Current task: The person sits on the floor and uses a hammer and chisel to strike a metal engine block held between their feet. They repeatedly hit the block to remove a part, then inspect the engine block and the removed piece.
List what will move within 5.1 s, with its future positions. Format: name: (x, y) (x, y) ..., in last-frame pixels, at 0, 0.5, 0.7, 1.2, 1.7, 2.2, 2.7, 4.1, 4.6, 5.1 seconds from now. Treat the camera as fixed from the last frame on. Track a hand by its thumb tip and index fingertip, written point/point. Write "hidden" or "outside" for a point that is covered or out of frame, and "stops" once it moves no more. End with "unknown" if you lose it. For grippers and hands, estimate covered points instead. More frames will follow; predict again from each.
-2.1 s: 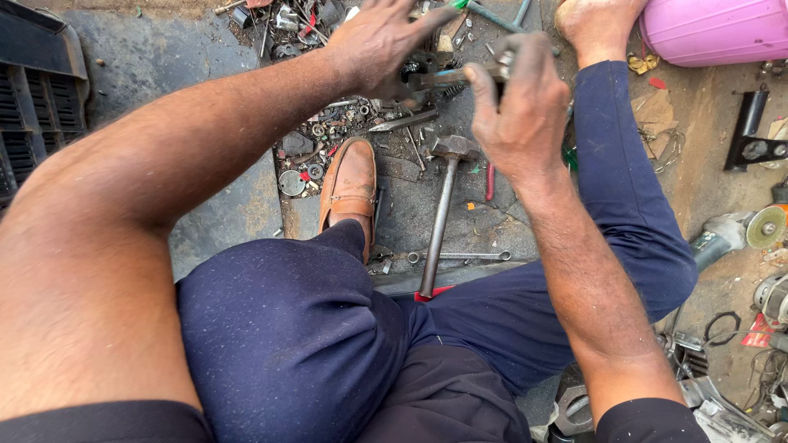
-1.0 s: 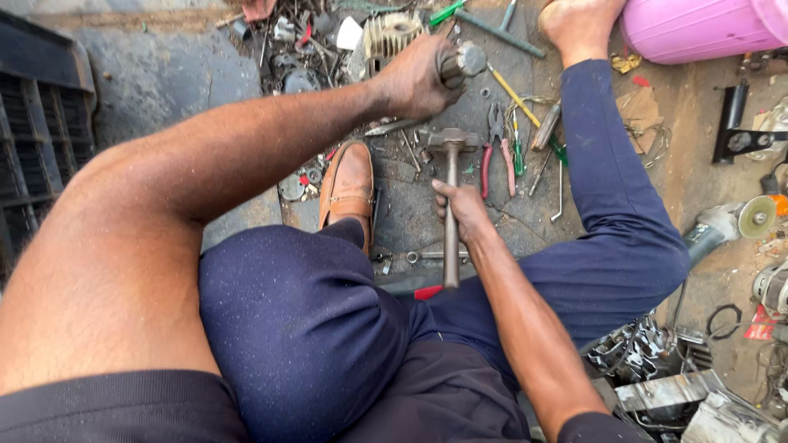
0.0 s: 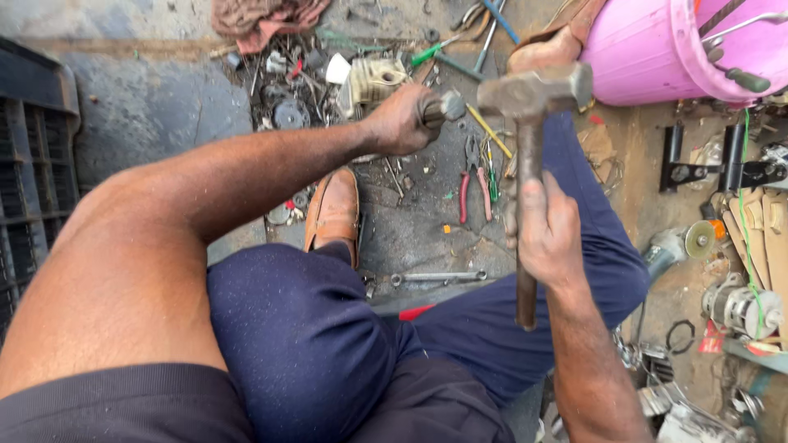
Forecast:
steel sledge hammer: (529, 172) (529, 182) (501, 185) (649, 277) (509, 218) (435, 208) (428, 224) stops
thick steel chisel: (433, 110) (430, 125) (426, 128) (442, 136) (414, 115) (405, 127) (386, 136) (320, 135) (339, 110) (337, 118)
finned metal engine block: (376, 89) (376, 89) (376, 89) (376, 89) (376, 89) (376, 89) (376, 89) (381, 99) stops
left hand: (432, 125)/(431, 127) (452, 138)/(454, 127) (457, 141)/(448, 129) (455, 140)/(446, 131) (437, 120)/(425, 114) (426, 118)/(405, 128) (414, 121)/(392, 134) (351, 130)/(331, 148) (372, 101)/(348, 117) (367, 105)/(346, 125)
right hand: (532, 178)/(514, 197) (528, 201)/(511, 207) (509, 201)/(492, 213) (552, 197)/(544, 211) (491, 223)/(471, 234) (405, 198)/(409, 209) (406, 223)/(425, 221) (388, 121)/(408, 91) stops

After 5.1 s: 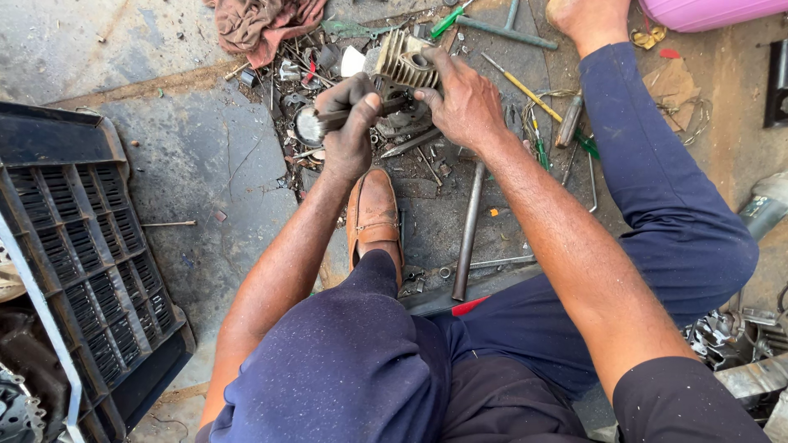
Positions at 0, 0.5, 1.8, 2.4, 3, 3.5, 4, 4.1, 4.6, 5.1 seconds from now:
thick steel chisel: (345, 117) (336, 128) (344, 138) (337, 140) (340, 142) (360, 133) (384, 106) (388, 99) (392, 85) (386, 88)
finned metal engine block: (401, 78) (399, 79) (395, 77) (393, 77) (389, 73) (391, 73) (396, 70) (398, 68) (398, 70) (392, 64)
left hand: (375, 95)/(359, 119) (357, 111)/(347, 137) (366, 120)/(364, 121) (350, 129)/(355, 121) (354, 129)/(359, 119) (386, 130)/(372, 111) (407, 116)/(388, 86) (408, 113)/(390, 82) (414, 108)/(402, 73) (412, 104)/(397, 84)
right hand: (419, 95)/(428, 51) (417, 88)/(426, 44) (416, 91)/(413, 46) (414, 92)/(412, 45) (414, 90)/(410, 44) (415, 89)/(412, 43) (413, 89)/(413, 39) (413, 90)/(413, 39) (411, 88)/(411, 40) (417, 77)/(429, 33)

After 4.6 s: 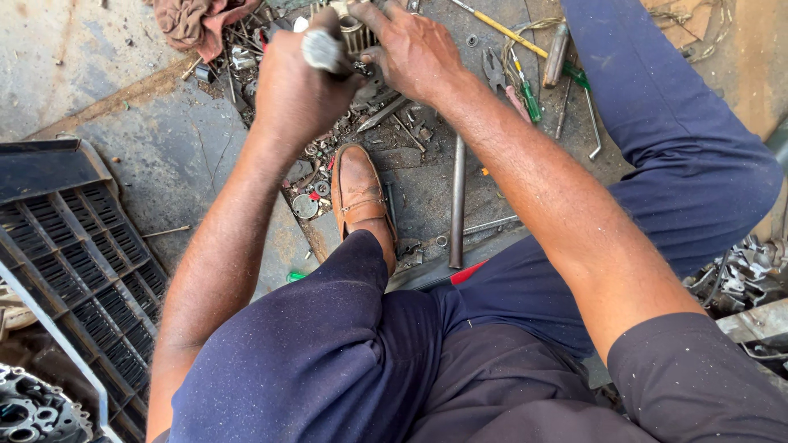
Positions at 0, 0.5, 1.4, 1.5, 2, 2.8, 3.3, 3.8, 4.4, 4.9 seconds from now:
steel sledge hammer: (458, 178) (458, 178) (460, 154) (461, 153) (521, 153) (787, 203) (552, 181) (547, 189) (523, 184) (488, 189)
thick steel chisel: (335, 59) (325, 64) (323, 40) (330, 42) (367, 63) (387, 70) (405, 73) (417, 103) (410, 93) (417, 122)
left hand: (366, 79)/(341, 44) (360, 76)/(335, 57) (368, 23)/(350, 50) (390, 35)/(356, 54) (413, 44)/(387, 67) (421, 69)/(417, 63) (428, 87)/(419, 76) (466, 118)/(445, 103) (464, 113)/(445, 92) (469, 145)/(457, 129)
right hand: (369, 56)/(355, 4) (372, 43)/outside (445, 150)/(445, 153) (446, 147)/(446, 151) (496, 188)/(502, 174) (602, 153)/(610, 113) (556, 198)/(551, 181) (559, 187)/(541, 205) (532, 182)/(522, 199) (475, 181)/(485, 186)

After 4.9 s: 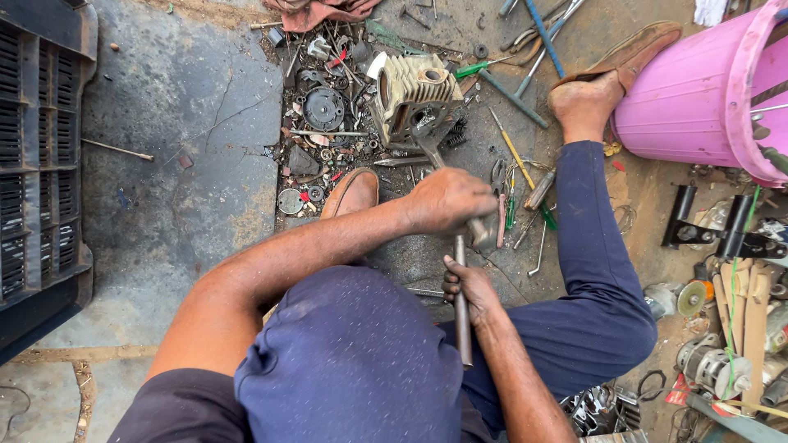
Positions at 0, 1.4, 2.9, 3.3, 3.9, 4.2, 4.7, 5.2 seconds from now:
steel sledge hammer: (461, 268) (438, 275) (436, 261) (426, 222) (414, 219) (407, 221) (398, 237) (394, 245)
thick steel chisel: (452, 191) (447, 196) hidden (383, 88) (356, 139) (369, 87) (409, 96) (443, 84)
left hand: (480, 227)/(482, 211) (475, 189)/(451, 188) unknown
right hand: (447, 258)/(452, 266) (431, 259)/(428, 263) (430, 240)/(428, 247) (421, 207)/(418, 210) (409, 204)/(406, 206) (404, 208)/(400, 210) (394, 217)/(391, 221) (390, 226)/(388, 234)

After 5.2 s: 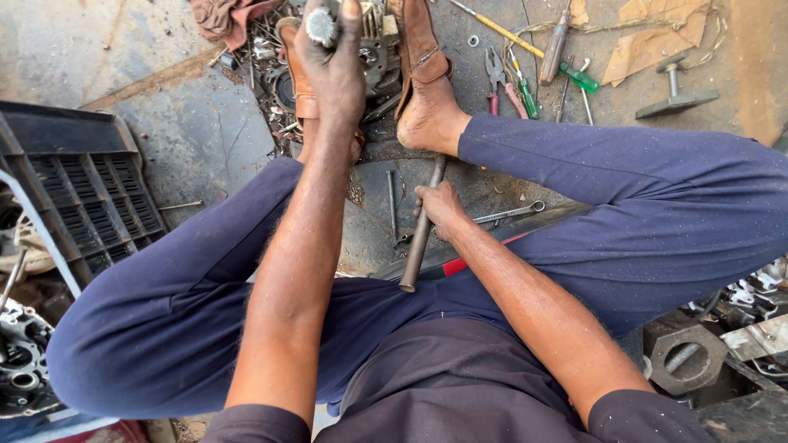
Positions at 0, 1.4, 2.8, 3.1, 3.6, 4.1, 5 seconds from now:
steel sledge hammer: (428, 203) (425, 204) (562, 179) (518, 146) (784, 210) (543, 208) (536, 225)
thick steel chisel: (327, 32) (330, 14) (443, 71) (430, 74) (435, 74) (431, 100) (321, 75)
finned metal engine block: (369, 49) (369, 49) (369, 49) (369, 49) (369, 49) (369, 49) (366, 74)
left hand: (353, 12)/(356, 15) (350, 8)/(348, 24) (466, 61)/(460, 58) (464, 65)/(454, 60) (465, 71)/(453, 65) (482, 102)/(471, 91) (378, 42)/(348, 15)
right hand: (417, 187)/(419, 195) (414, 189)/(421, 192) (525, 200)/(532, 183) (504, 162)/(515, 145) (537, 119)/(539, 128) (547, 214)/(525, 222) (543, 197)/(521, 213)

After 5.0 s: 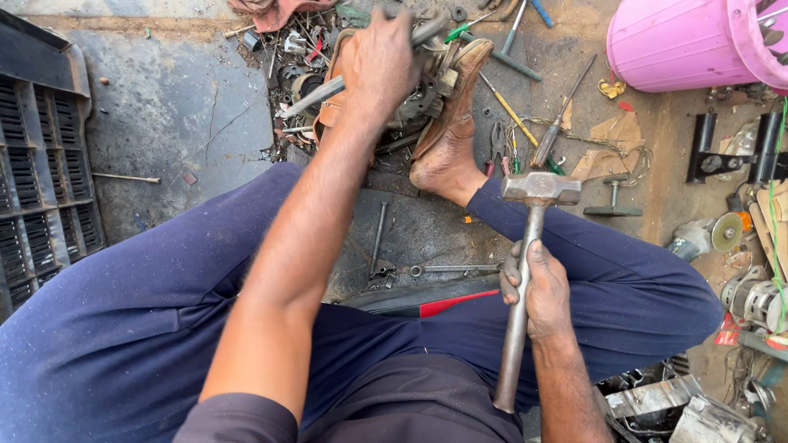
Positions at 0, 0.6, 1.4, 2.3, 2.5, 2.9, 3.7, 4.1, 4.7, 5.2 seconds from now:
steel sledge hammer: (527, 265) (523, 257) (527, 247) (527, 240) (527, 242) (528, 242) (593, 218) (623, 222) (672, 231) (654, 223)
thick steel chisel: (359, 71) (351, 93) (354, 88) (426, 18) (424, 11) (399, 50) (377, 218) (364, 219) (392, 187) (392, 187)
finned metal engine block: (416, 89) (413, 83) (409, 76) (406, 54) stops
long wooden-handled screwdriver: (555, 126) (555, 126) (555, 126) (555, 126) (555, 126) (555, 126) (555, 126) (555, 126) (555, 126) (601, 103)
left hand: (425, 63)/(408, 28) (406, 93)/(389, 51) (405, 87)/(386, 53) (463, 12)/(442, 24) (466, 1)/(461, 18) (440, 32)/(440, 39) (390, 175)/(372, 166) (376, 196)/(354, 178) (564, 167)/(558, 143) (583, 140)/(608, 118)
right hand: (541, 242)/(513, 252) (533, 239)/(507, 250) (531, 232)/(506, 245) (530, 223)/(507, 237) (531, 227)/(507, 239) (531, 224)/(506, 237) (591, 192)/(583, 199) (626, 196)/(612, 200) (693, 201)/(683, 202) (669, 196)/(660, 198)

